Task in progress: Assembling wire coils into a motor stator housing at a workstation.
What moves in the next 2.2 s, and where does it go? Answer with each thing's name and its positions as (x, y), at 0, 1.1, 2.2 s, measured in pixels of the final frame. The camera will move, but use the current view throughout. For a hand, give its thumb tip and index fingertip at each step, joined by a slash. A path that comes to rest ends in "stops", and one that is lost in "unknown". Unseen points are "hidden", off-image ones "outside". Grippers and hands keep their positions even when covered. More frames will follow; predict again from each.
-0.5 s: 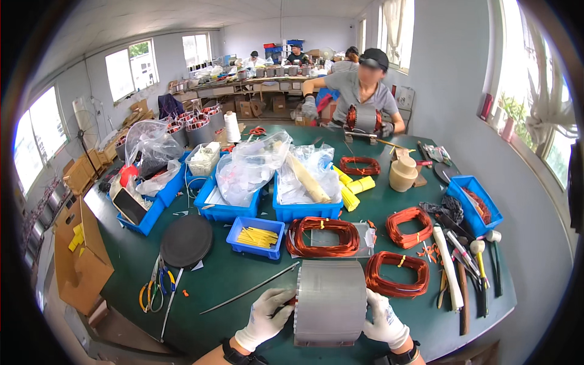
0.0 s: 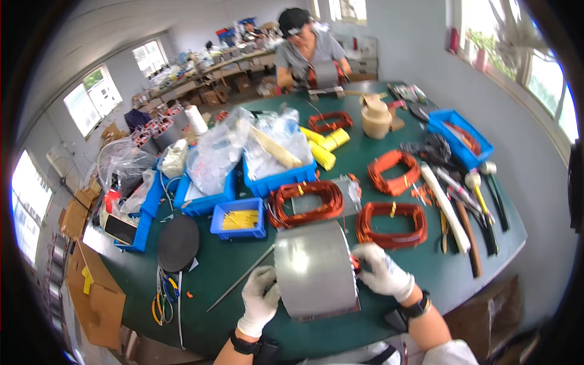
grey cylindrical stator housing: (315, 269) (319, 266) (329, 266)
left hand: (279, 283)/(279, 272) (284, 276)/(282, 258) (291, 273)/(291, 260)
right hand: (362, 268)/(351, 254) (365, 257)/(357, 247) (356, 259)/(350, 247)

